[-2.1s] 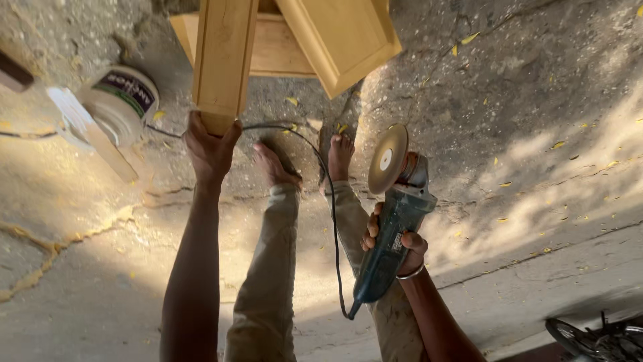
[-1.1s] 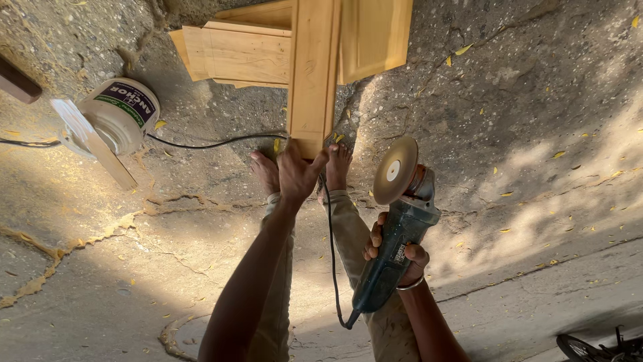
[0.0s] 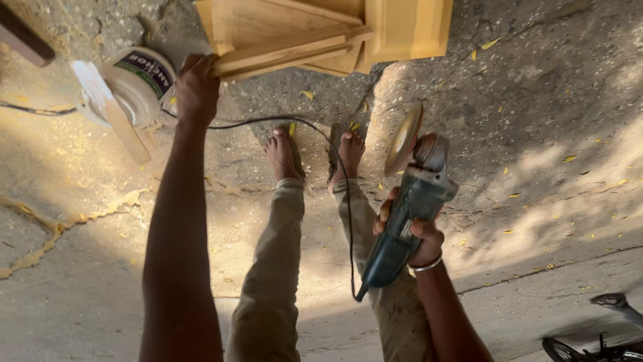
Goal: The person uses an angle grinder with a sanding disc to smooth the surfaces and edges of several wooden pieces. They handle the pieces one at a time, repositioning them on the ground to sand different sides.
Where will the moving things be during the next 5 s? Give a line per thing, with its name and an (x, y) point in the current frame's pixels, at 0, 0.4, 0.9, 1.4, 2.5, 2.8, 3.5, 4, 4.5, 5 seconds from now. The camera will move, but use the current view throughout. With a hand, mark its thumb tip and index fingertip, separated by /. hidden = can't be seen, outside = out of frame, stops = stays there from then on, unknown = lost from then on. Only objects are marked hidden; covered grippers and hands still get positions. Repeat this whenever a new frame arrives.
angle grinder with red sanding disc: (415, 203) (358, 151) (293, 118) (344, 113) (355, 113) (411, 106) (280, 111) (423, 107) (378, 184) (373, 191)
narrow wooden rail with tenons: (286, 55) (299, 53) (327, 60) (290, 61) (294, 54) (290, 48) (312, 42) (286, 37) (301, 34) (305, 35)
left hand: (214, 73)/(215, 55) (229, 63)/(227, 54) (239, 56)/(229, 53) (230, 52)/(227, 55) (230, 56)/(233, 45) (225, 52)/(233, 45) (226, 48)/(228, 44) (222, 45)/(226, 32) (271, 52)/(257, 17) (280, 70)/(273, 1)
right hand: (413, 228)/(391, 194) (337, 181)/(350, 160) (280, 143)/(294, 117) (321, 137)/(336, 115) (333, 133)/(349, 110) (381, 125)/(397, 110) (273, 133)/(291, 108) (395, 121)/(412, 106) (354, 200)/(363, 188) (351, 207)/(358, 195)

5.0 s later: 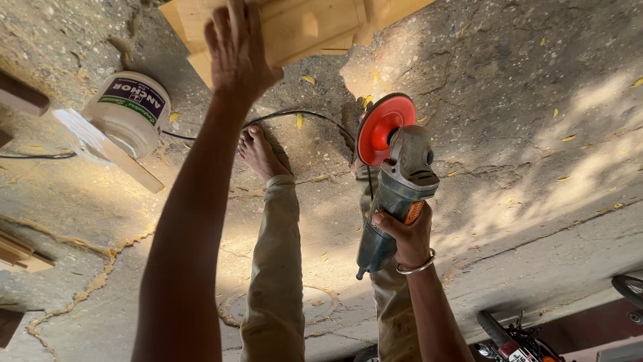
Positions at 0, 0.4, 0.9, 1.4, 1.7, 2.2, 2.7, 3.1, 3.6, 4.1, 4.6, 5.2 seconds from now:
angle grinder with red sanding disc: (402, 193) (399, 192) (380, 161) (299, 120) (287, 110) (354, 96) (317, 109) (405, 81) (280, 121) (403, 84) (283, 119) (438, 77)
narrow wooden rail with tenons: (291, 28) (271, 28) (271, 26) (333, 15) (332, 19) (299, 39) (264, 51) (289, 40) (310, 35) (289, 33) (291, 16) (271, 37)
left hand: (275, 74)/(246, 0) (235, 35)/(233, 12) (260, 67)/(233, 26) (219, 66)/(208, 38) (228, 67)/(216, 45) (227, 71)/(217, 51) (219, 65)/(212, 55) (217, 71)/(208, 43) (216, 69)/(207, 44) (212, 69)/(206, 42) (207, 66)/(202, 40) (206, 67)/(203, 40)
right hand: (379, 217)/(386, 199) (372, 219)/(380, 198) (353, 187)/(367, 163) (287, 150)/(298, 114) (282, 138)/(293, 111) (331, 125)/(345, 96) (306, 136)/(319, 109) (377, 110)/(396, 84) (282, 145)/(293, 118) (378, 111)/(392, 84) (287, 146)/(299, 112) (406, 103)/(425, 84)

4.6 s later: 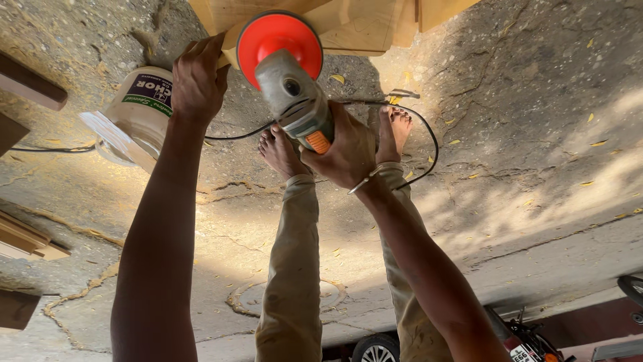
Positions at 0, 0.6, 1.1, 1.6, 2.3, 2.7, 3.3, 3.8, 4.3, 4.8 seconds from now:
angle grinder with red sanding disc: (304, 117) (464, 78) (335, 92) (384, 87) (387, 178) (381, 213) (492, 205) outside (619, 92) (585, 84)
narrow wooden rail with tenons: (306, 8) (299, 21) (256, 26) (284, 20) (303, 29) (294, 62) outside stops
left hand: (224, 60)/(220, 32) (222, 60)/(221, 33) (220, 57)/(217, 33) (220, 55)/(216, 32) (251, 64)/(233, 32) (249, 60)/(239, 36) (260, 169)/(250, 158) outside unknown
right hand: (307, 144)/(321, 110) (430, 103)/(449, 84) (325, 120)/(342, 93) (358, 110)/(382, 83) (369, 205)/(370, 183) (366, 243)/(360, 226) (475, 237)/(460, 211) (625, 165)/(587, 137) (627, 125)/(570, 104) (587, 125)/(545, 110)

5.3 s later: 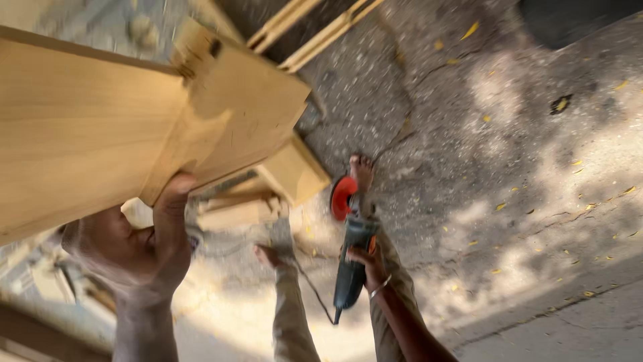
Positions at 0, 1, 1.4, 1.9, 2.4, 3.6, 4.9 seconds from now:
angle grinder with red sanding disc: (357, 239) (345, 300) (330, 277) (242, 232) (253, 222) (268, 196) (288, 182)
wide wooden board with tenons: (131, 131) (224, 178) (237, 177) (230, 192) (234, 190) (234, 187) (235, 179)
left hand: (187, 189)/(156, 171) (243, 164)/(235, 146) (207, 222)/(196, 213) (212, 208)/(209, 200) (212, 212)/(207, 202) (204, 211)/(201, 206) (196, 214)/(198, 208)
right hand: (350, 253)/(353, 239) (337, 319)/(340, 299) (320, 303)/(332, 274) (242, 251)/(242, 228) (251, 240)/(254, 220) (266, 216)/(268, 198) (283, 201)/(288, 183)

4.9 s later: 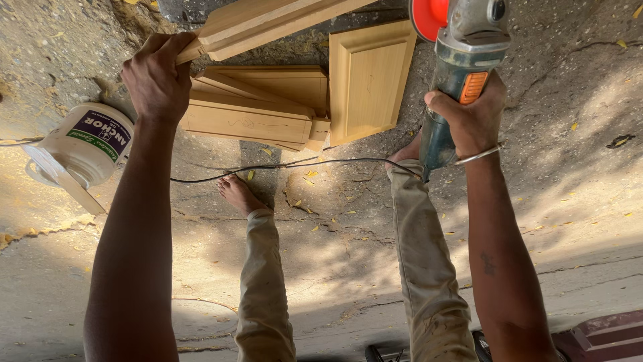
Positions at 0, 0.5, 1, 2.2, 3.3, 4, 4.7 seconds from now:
angle grinder with red sanding disc: (465, 66) (343, 88) (328, 85) (346, 80) (390, 73) (427, 231) (451, 199)
wide wooden board with tenons: (286, 15) (262, 28) (253, 28) (269, 31) (280, 8) outside hidden
left hand: (179, 42)/(188, 33) (188, 45)/(188, 38) (191, 48)/(193, 32) (183, 47)/(190, 28) (178, 46)/(180, 35) (200, 50)/(192, 39) unknown
right hand: (431, 94)/(450, 68) (323, 116)/(340, 82) (310, 120)/(328, 86) (327, 114)/(344, 81) (367, 102)/(384, 74) (420, 256)/(414, 234) (444, 221)/(441, 194)

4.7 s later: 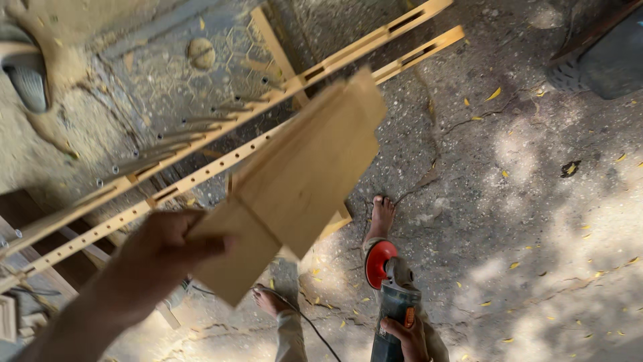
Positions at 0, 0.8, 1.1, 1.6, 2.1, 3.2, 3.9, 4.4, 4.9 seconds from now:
angle grinder with red sanding disc: (398, 304) (371, 262) (365, 256) (352, 254) (341, 279) (354, 301) (357, 310) (340, 316) (304, 295)
wide wooden board with tenons: (301, 176) outside outside outside (456, 135) (436, 137) stops
bevelled rectangular wooden panel: (337, 217) (337, 217) (337, 217) (337, 217) (337, 217) (337, 217) (258, 216) (233, 234) (241, 250)
left hand: (235, 241)/(239, 230) (256, 7)/(238, 4) (243, 3)/(233, 11) (326, 2)/(317, 23) (423, 159)/(418, 162) (276, 213)/(273, 214) (267, 227)/(265, 221) (242, 259)/(245, 258) (243, 268)/(247, 267)
right hand: (388, 324)/(395, 300) (364, 284)/(359, 274) (359, 277)/(355, 268) (346, 273)/(344, 268) (334, 302)/(335, 292) (344, 322)/(348, 316) (347, 328)/(352, 315) (332, 335)/(337, 315) (298, 318)/(301, 300)

